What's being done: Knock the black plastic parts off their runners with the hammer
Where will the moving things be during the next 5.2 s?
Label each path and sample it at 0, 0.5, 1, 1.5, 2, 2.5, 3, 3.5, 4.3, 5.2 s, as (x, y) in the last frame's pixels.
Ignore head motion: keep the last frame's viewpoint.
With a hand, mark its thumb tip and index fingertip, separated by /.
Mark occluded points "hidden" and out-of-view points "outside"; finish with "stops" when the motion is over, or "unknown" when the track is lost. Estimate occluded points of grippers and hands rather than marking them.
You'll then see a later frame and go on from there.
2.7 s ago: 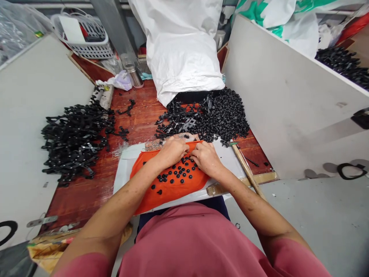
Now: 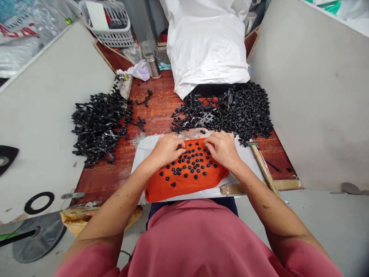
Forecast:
left hand: (183, 149)/(183, 150) (175, 146)/(177, 149) (178, 149)/(177, 152) (178, 143)/(176, 147) (178, 141)/(178, 145) (176, 153)/(177, 154) (176, 159)/(176, 159) (183, 171)/(183, 174) (173, 187)/(173, 185) (164, 180)/(163, 178)
right hand: (207, 143)/(205, 146) (193, 154)/(193, 153) (202, 141)/(198, 144) (197, 143)/(198, 146) (200, 143)/(199, 146) (208, 146)/(203, 147) (207, 161)/(203, 160) (204, 164)/(199, 163) (192, 169)/(189, 167) (174, 173)/(176, 174)

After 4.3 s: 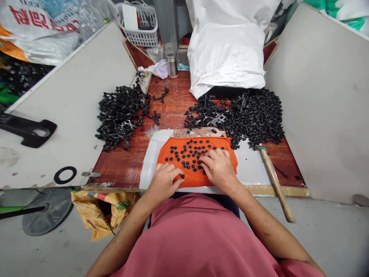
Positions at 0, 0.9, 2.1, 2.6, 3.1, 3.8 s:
left hand: (182, 178)/(182, 176) (174, 171)/(173, 169) (172, 162)/(172, 156) unknown
right hand: (201, 163)/(199, 162) (185, 165)/(186, 167) unknown

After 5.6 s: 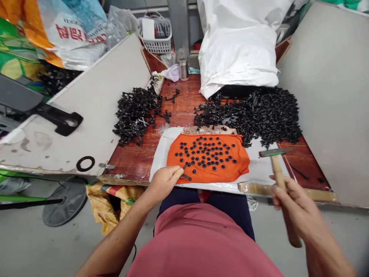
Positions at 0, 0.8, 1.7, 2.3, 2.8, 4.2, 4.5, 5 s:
wooden-handled hammer: (288, 177) (235, 188) (227, 179) (226, 182) (225, 181) (221, 180) (220, 180) (218, 179)
black plastic runner: (184, 175) (191, 182) (191, 181) (192, 181) (190, 176) (168, 159) (175, 160) (176, 160)
left hand: (182, 170)/(174, 180) (189, 175)/(184, 187) (188, 174)/(182, 185) (189, 175)/(183, 186) (188, 176)/(186, 187) (167, 162)/(169, 160) (173, 162)/(175, 163) (175, 162)/(176, 162)

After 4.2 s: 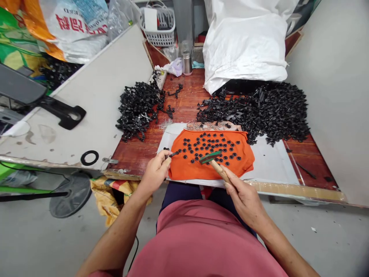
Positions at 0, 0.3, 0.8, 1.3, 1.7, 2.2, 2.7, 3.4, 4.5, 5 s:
wooden-handled hammer: (225, 177) (224, 176) (222, 175) (220, 174) (213, 163) (210, 169) (211, 167) (208, 167) (228, 188) (227, 186)
black plastic runner: (172, 155) (178, 156) (179, 156) (179, 156) (180, 157) (179, 157) (178, 159) (192, 175) stops
left hand: (170, 158)/(172, 156) (177, 158)/(178, 159) (178, 158)/(179, 159) (179, 158)/(179, 159) (180, 158)/(179, 158) (178, 158)/(180, 158) (178, 170)/(174, 172) (182, 170)/(183, 158) (186, 158)/(187, 162) (187, 158)/(188, 162)
right hand: (227, 183)/(221, 167) (226, 182)/(220, 166) (224, 182)/(219, 166) (223, 181)/(216, 166) (214, 169)/(206, 151) (212, 173)/(199, 157) (211, 171)/(200, 154) (201, 173)/(198, 171) (227, 191)/(219, 183) (226, 190)/(219, 182)

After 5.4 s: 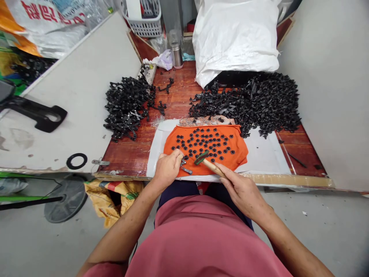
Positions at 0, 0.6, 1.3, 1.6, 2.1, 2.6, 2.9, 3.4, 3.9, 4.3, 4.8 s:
wooden-handled hammer: (221, 174) (213, 168) (214, 168) (212, 167) (207, 171) (237, 168) (254, 167) stops
black plastic runner: hidden hidden hidden hidden hidden hidden hidden (198, 95) (169, 136) (166, 147) (169, 148)
left hand: (181, 156)/(182, 160) (180, 155)/(181, 156) (179, 155)/(180, 156) (180, 155)/(179, 157) (180, 157)/(181, 157) (104, 74)/(92, 60) (189, 112)/(193, 113) (199, 100)/(200, 98) (178, 125)/(179, 132) (167, 146)/(164, 152) (174, 150)/(172, 148)
right hand: (224, 179)/(214, 164) (213, 172)/(205, 155) (212, 172)/(204, 157) (210, 171)/(202, 156) (209, 173)/(202, 158) unknown

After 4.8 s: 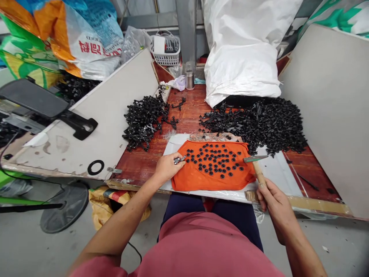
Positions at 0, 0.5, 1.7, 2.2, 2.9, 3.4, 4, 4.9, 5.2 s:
wooden-handled hammer: (262, 184) (262, 184) (262, 184) (228, 187) (225, 194) (226, 195) (226, 193) (218, 180) (217, 180)
black plastic runner: (179, 160) (185, 166) (189, 171) (187, 170) (187, 171) (188, 170) (185, 170) (189, 172) (179, 173)
left hand: (184, 163)/(182, 161) (192, 166)/(187, 171) (189, 169)/(182, 177) (189, 169)/(184, 177) (189, 167)/(186, 176) (189, 167)/(186, 176) (190, 170)/(184, 177) (186, 169)/(184, 178) (184, 165)/(185, 169)
right hand: (258, 183)/(256, 188) (258, 184)/(256, 188) (259, 184)/(253, 179) (231, 192)/(223, 178) (223, 196)/(216, 182) (223, 195)/(216, 182) (224, 195)/(216, 181) (217, 185)/(210, 169) (217, 183)/(210, 167)

